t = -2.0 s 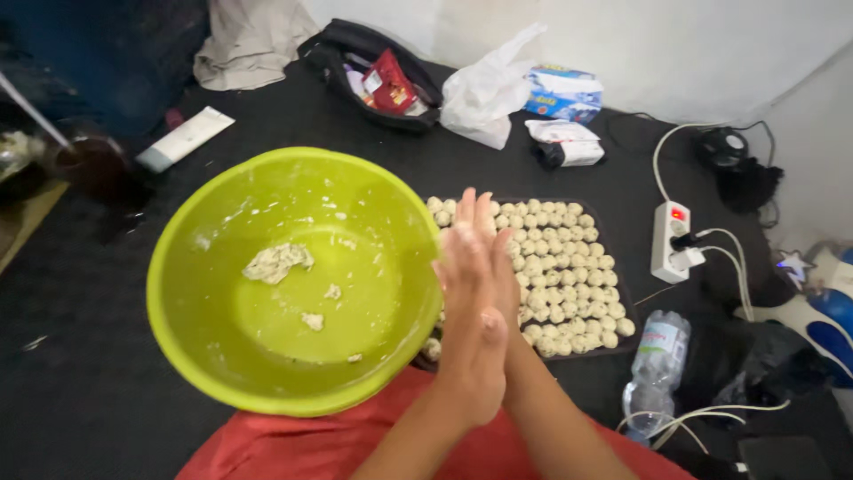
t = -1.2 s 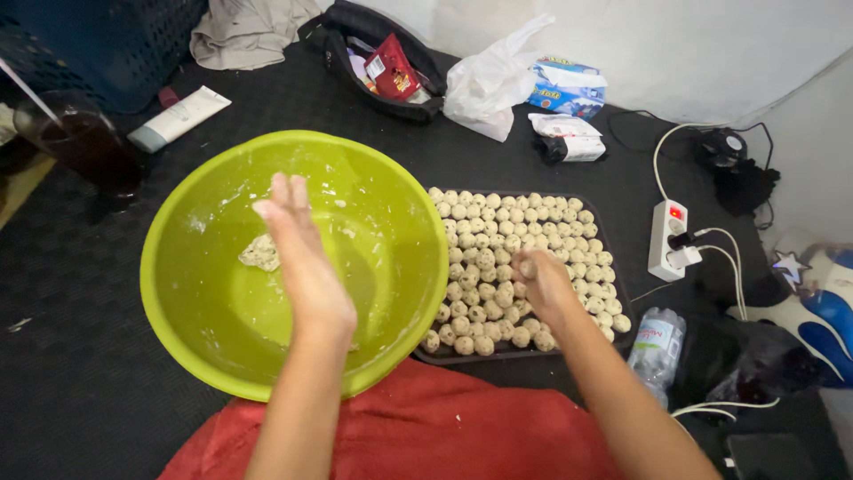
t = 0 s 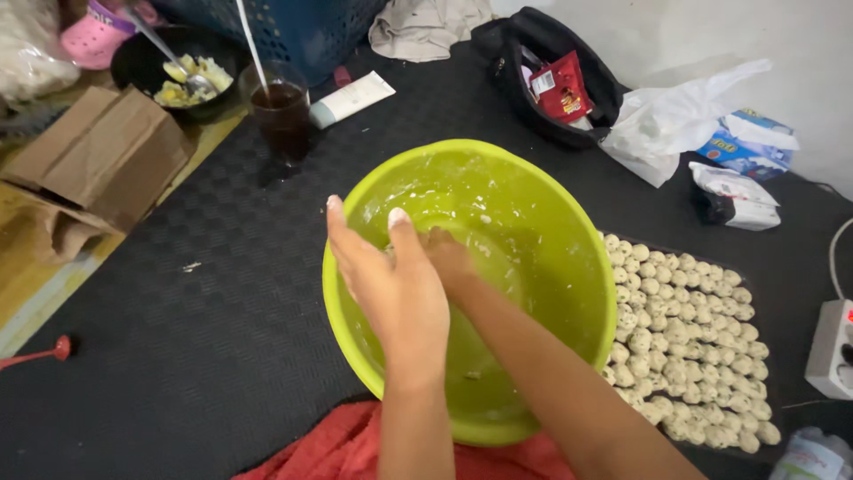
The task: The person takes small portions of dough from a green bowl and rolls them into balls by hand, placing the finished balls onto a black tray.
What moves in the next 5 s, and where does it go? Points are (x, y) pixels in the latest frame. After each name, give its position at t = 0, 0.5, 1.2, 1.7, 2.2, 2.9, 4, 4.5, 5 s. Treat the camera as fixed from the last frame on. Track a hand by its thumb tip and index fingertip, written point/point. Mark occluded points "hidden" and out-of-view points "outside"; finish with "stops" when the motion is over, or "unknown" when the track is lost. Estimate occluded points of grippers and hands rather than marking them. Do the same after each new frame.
large lump of speckled dough: (434, 255) (444, 267) (470, 273) stops
small speckled dough ball: hidden hidden (581, 281) (645, 320) (658, 348) hidden (824, 468) (748, 413) (671, 403)
left hand: (397, 216)/(331, 198) (399, 218)/(343, 189) (576, 292)/(574, 281) (527, 308)/(538, 272) (660, 300)/(642, 262) (801, 444)/(745, 282) outside/(813, 339) (759, 444)/(711, 322) (721, 377)/(662, 257)
right hand: (416, 266)/(418, 250) (452, 273)/(439, 268) (573, 288)/(563, 271) (658, 311)/(633, 283) (657, 316)/(634, 313) (777, 317)/(660, 259) outside/(810, 321) (849, 358)/(756, 276) (681, 363)/(624, 312)

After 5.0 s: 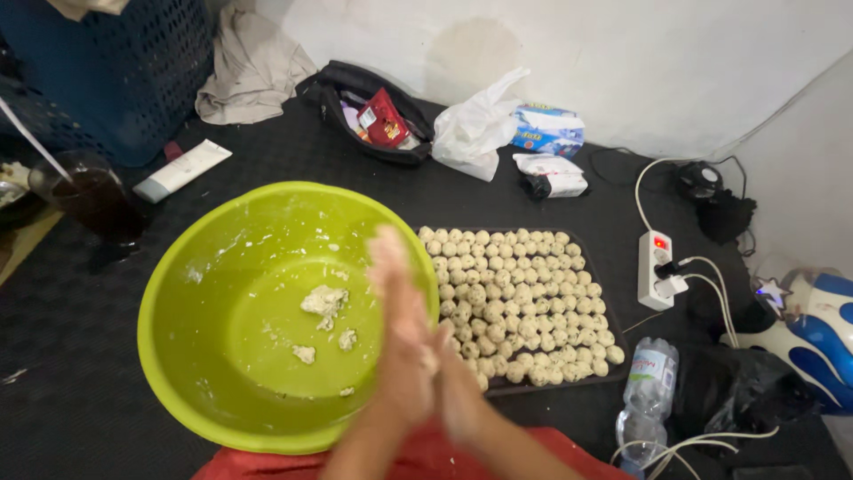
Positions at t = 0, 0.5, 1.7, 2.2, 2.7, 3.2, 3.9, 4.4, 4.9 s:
large lump of speckled dough: (324, 301) (324, 301) (324, 301) (312, 305) (284, 287) (304, 280) (330, 328) stops
small speckled dough ball: hidden hidden hidden hidden hidden (379, 269) (410, 288) (474, 306) (453, 312)
left hand: (402, 322)/(386, 242) (471, 292)/(412, 228) (205, 260)/(142, 259) (174, 274)/(127, 266) (277, 271)/(248, 266) (301, 268)/(304, 260) (399, 294)/(397, 273) (391, 284)/(401, 282) (431, 316)/(426, 296)
right hand: (446, 322)/(411, 295) (436, 330)/(408, 329) (459, 260)/(451, 257) (320, 316)/(324, 300) (319, 310)/(311, 294) (385, 277)/(375, 264) (410, 288)/(405, 276) (477, 277)/(463, 283) (438, 308)/(439, 303)

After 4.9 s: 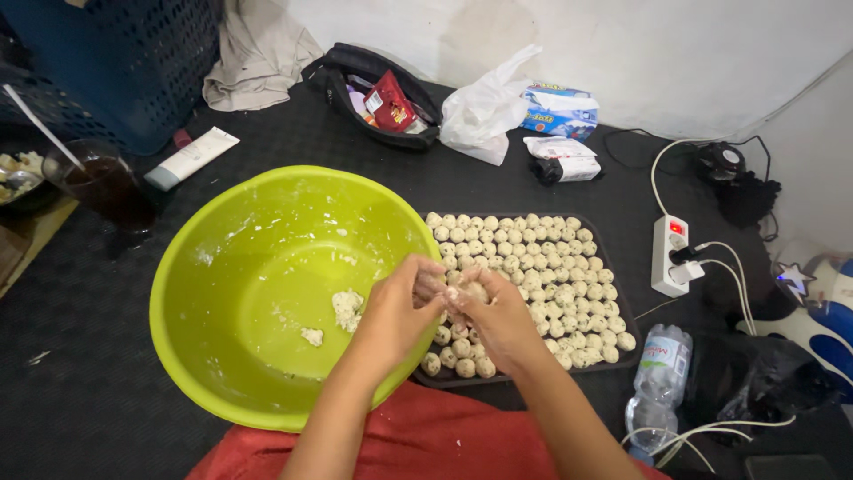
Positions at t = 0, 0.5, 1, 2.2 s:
small speckled dough ball: (469, 293) (458, 306) (446, 319) (485, 346)
left hand: (447, 296)/(442, 277) (403, 309)/(406, 288) (429, 258)/(422, 239) (474, 311)/(440, 241)
right hand: (454, 289)/(454, 285) (533, 259)/(528, 304) (507, 271)/(439, 259) (534, 279)/(483, 239)

